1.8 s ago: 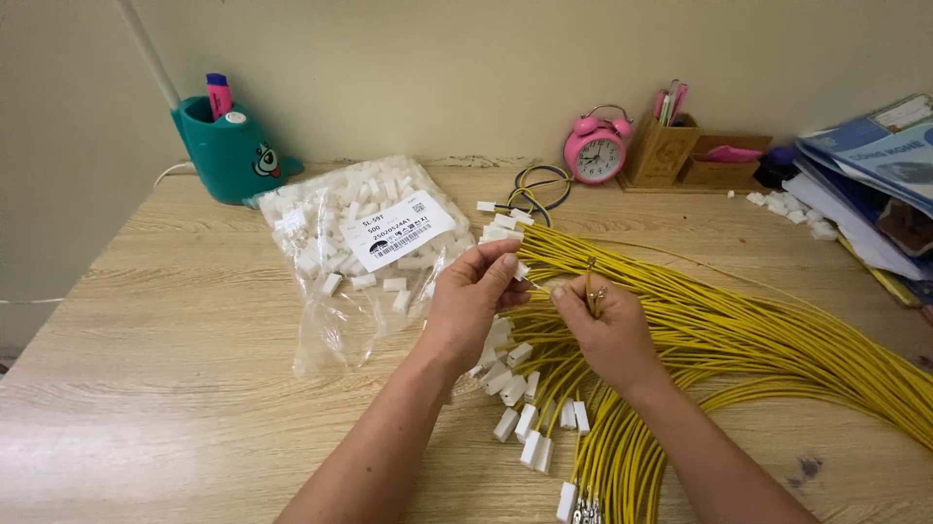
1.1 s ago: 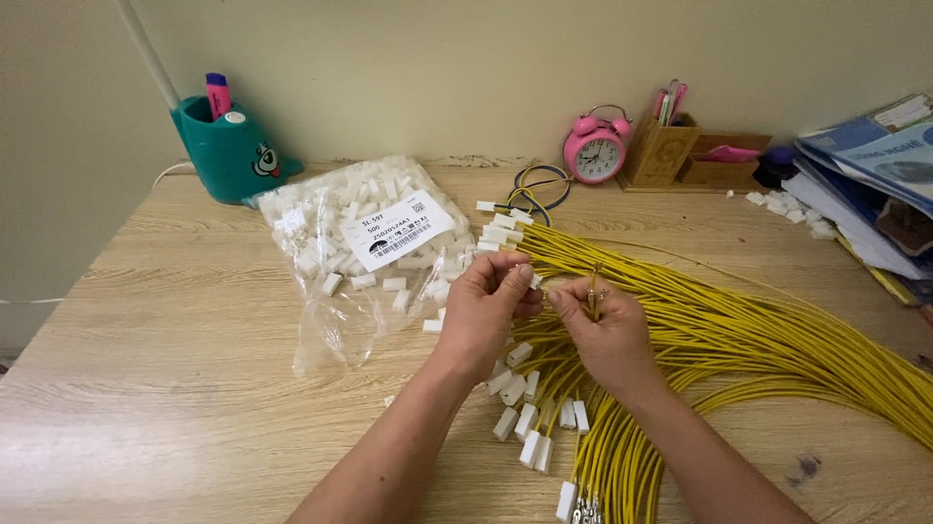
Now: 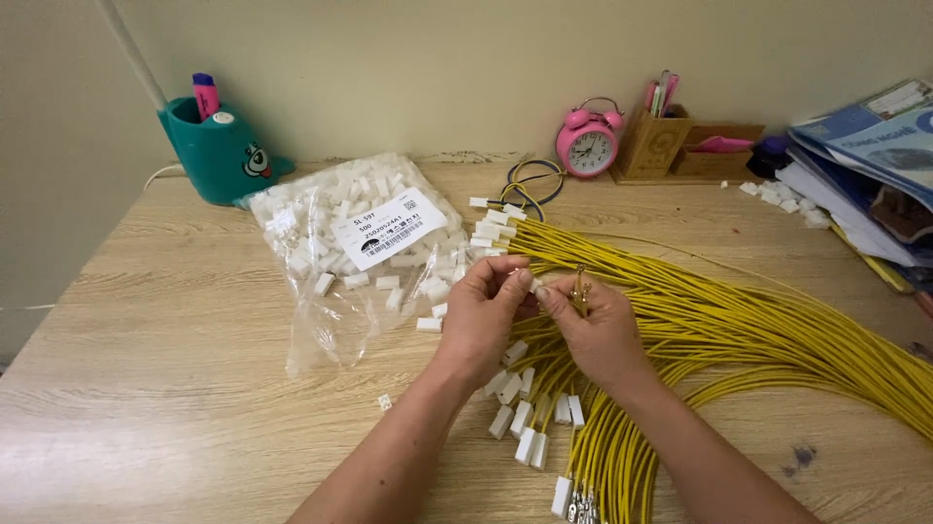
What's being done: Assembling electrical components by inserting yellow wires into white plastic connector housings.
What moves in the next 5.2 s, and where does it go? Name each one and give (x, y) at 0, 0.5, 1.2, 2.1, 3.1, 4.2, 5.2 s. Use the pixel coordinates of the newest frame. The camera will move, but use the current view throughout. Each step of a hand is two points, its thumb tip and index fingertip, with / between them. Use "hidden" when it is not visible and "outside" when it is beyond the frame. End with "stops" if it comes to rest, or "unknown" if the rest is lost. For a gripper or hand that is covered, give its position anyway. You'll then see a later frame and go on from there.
left hand: (529, 270)/(530, 263) (511, 275)/(516, 263) (531, 265)/(536, 256) (526, 268)/(524, 267) (441, 316)/(457, 286) (485, 249)/(491, 244) (498, 256)/(501, 244)
right hand: (540, 285)/(536, 294) (578, 266)/(544, 282) (558, 275)/(546, 310) (553, 281)/(552, 300) (548, 281)/(543, 299) (554, 274)/(550, 281) (551, 277)/(554, 280)

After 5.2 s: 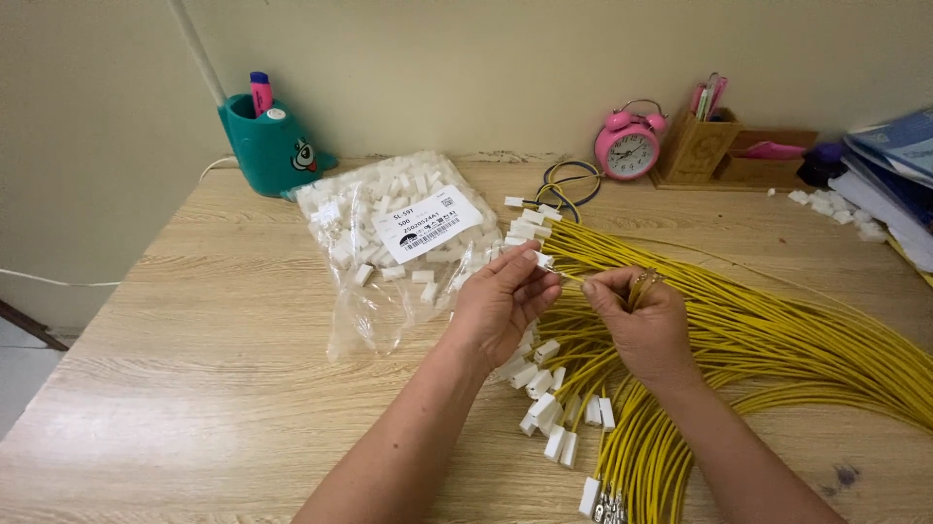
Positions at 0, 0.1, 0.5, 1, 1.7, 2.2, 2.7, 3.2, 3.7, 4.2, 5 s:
white plastic connector housing: (542, 261) (543, 262) (554, 268) (556, 272) stops
left hand: (534, 255)/(537, 244) (534, 255)/(537, 245) (548, 259)/(547, 249) (549, 266)/(548, 254) (554, 271)/(552, 260) stops

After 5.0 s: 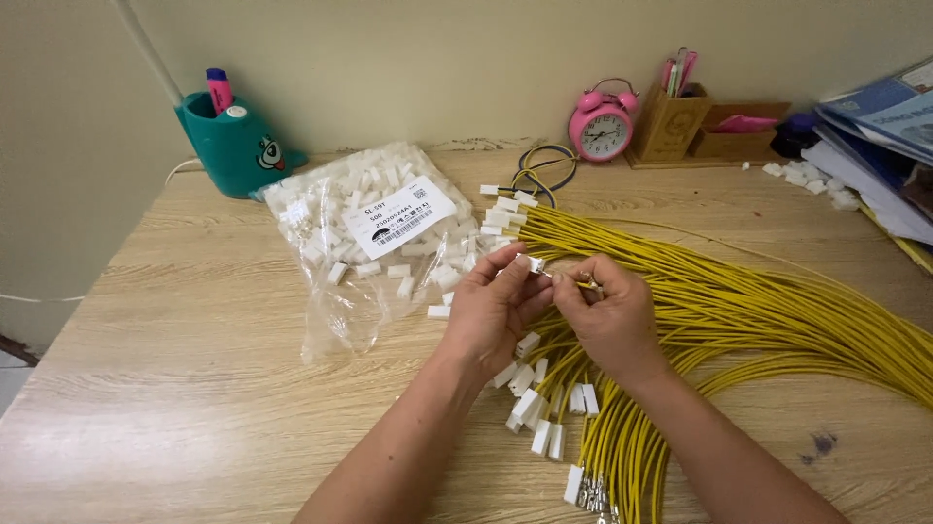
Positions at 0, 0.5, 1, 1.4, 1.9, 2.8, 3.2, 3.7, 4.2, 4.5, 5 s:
white plastic connector housing: hidden (399, 400) (399, 400) (399, 400) (399, 400) (399, 400) (399, 400) (399, 400) (399, 400) (421, 355) (503, 263)
yellow wire with metal terminal: hidden hidden hidden hidden hidden (549, 266) (556, 277) (546, 271) (535, 279) (535, 284) (549, 267)
left hand: (526, 260)/(525, 250) (531, 259)/(527, 247) (525, 252)/(520, 243) (529, 258)/(524, 248) (532, 249)/(536, 232) (534, 255)/(533, 240) (536, 260)/(524, 234) (540, 264)/(534, 231) (414, 435)/(419, 375) (425, 363)/(441, 340) (492, 265)/(499, 245)
right hand: (553, 274)/(557, 279) (549, 270)/(548, 274) (556, 267)/(554, 271) (555, 267)/(554, 276) (562, 260)/(553, 279) (560, 268)/(548, 276) (576, 253)/(557, 269) (546, 262)/(565, 299) (543, 288)/(545, 287) (535, 280)/(551, 299) (557, 271)/(558, 272)

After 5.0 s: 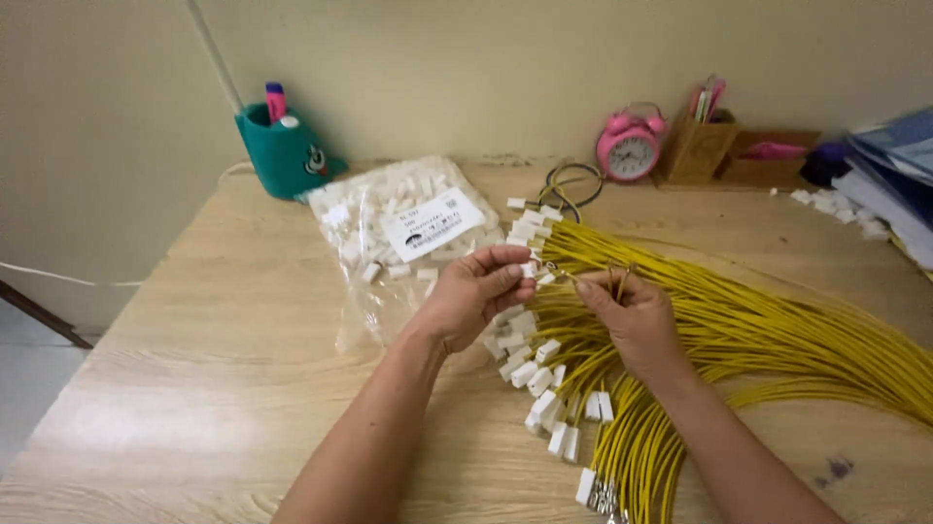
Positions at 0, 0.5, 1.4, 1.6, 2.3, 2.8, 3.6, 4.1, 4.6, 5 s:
white plastic connector housing: (528, 271) (522, 278) (536, 280) (536, 283) (541, 288) (543, 288) hidden hidden hidden hidden
yellow wire with metal terminal: (571, 277) (560, 290) (560, 291) (560, 292) (564, 298) (563, 297) hidden hidden hidden hidden
left hand: (517, 272)/(524, 254) (515, 281)/(522, 265) (536, 286)/(539, 271) (538, 288)/(541, 276) (543, 291)/(546, 279) (547, 293)/(549, 281) (558, 278)/(560, 267) (550, 280)/(552, 262) (409, 258)/(427, 254) (388, 296)/(415, 299)
right hand: (579, 280)/(580, 282) (569, 293)/(568, 288) (560, 289)/(561, 287) (560, 287)/(558, 285) (559, 300)/(561, 296) (560, 287)/(557, 292) (566, 291)/(560, 298) (573, 291)/(569, 295) stops

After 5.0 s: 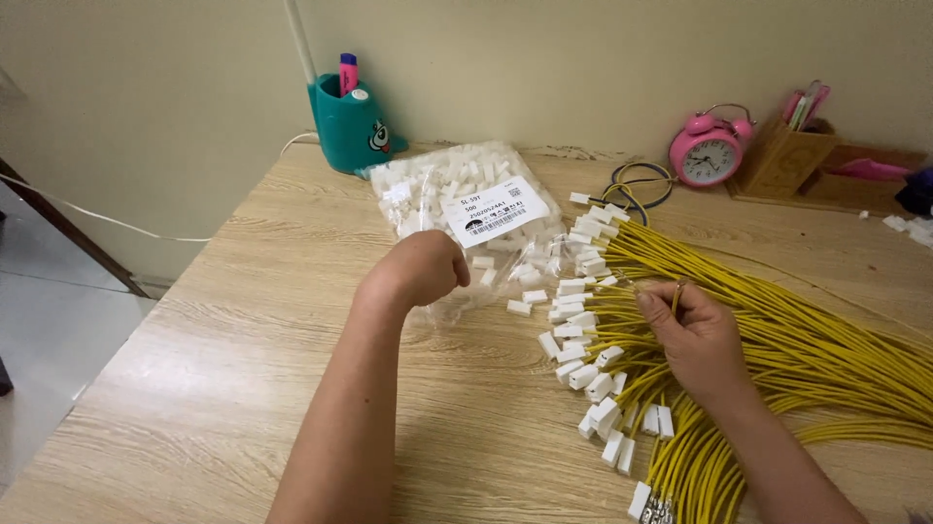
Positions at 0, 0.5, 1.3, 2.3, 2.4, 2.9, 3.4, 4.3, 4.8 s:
white plastic connector housing: (519, 307) (522, 287) (528, 252) (579, 256) (579, 257) (584, 260) (601, 270) (600, 274) (595, 283)
yellow wire with metal terminal: (678, 297) (676, 297) (670, 300) (679, 296) (679, 295) (680, 297) (694, 302) (693, 305) (674, 318)
left hand: (444, 278)/(470, 284) (525, 306)/(541, 296) (525, 231)/(533, 224) (580, 261)/(590, 236) (581, 262)/(592, 231) (580, 263)/(597, 245) (592, 270)/(601, 262) (588, 271)/(600, 263) (589, 277)/(599, 273)

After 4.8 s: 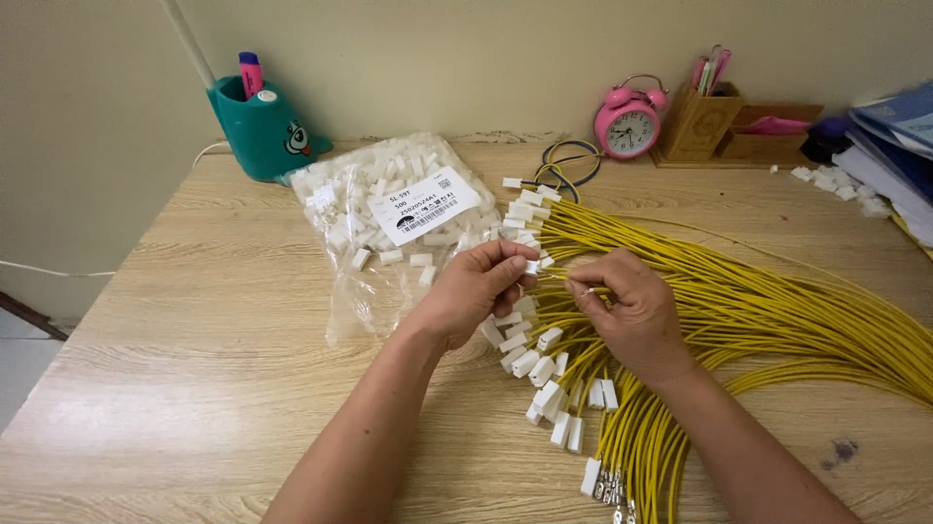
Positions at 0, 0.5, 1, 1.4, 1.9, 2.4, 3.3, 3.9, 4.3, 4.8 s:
white plastic connector housing: (529, 268) (540, 272) (544, 274) (543, 274) (546, 274) (547, 273) (549, 273) (543, 267) hidden hidden
yellow wire with metal terminal: (604, 294) (596, 295) (596, 294) (594, 294) (599, 296) (600, 296) (602, 295) (609, 292) (592, 275) (576, 269)
left hand: (522, 262)/(532, 258) (536, 270)/(543, 268) (538, 267)/(544, 266) (537, 270)/(543, 266) (540, 270)/(546, 265) (540, 268)/(546, 264) (542, 269)/(548, 264) (534, 270)/(540, 263) (578, 282)/(578, 260) (567, 264)/(569, 254)
right hand: (567, 277)/(562, 270) (566, 282)/(561, 276) (570, 281)/(564, 277) (567, 281)/(562, 276) (569, 276)/(567, 275) (568, 277)/(568, 275) (562, 277)/(566, 278) (579, 260)/(562, 263) (584, 263)/(564, 259) (571, 274)/(564, 271)

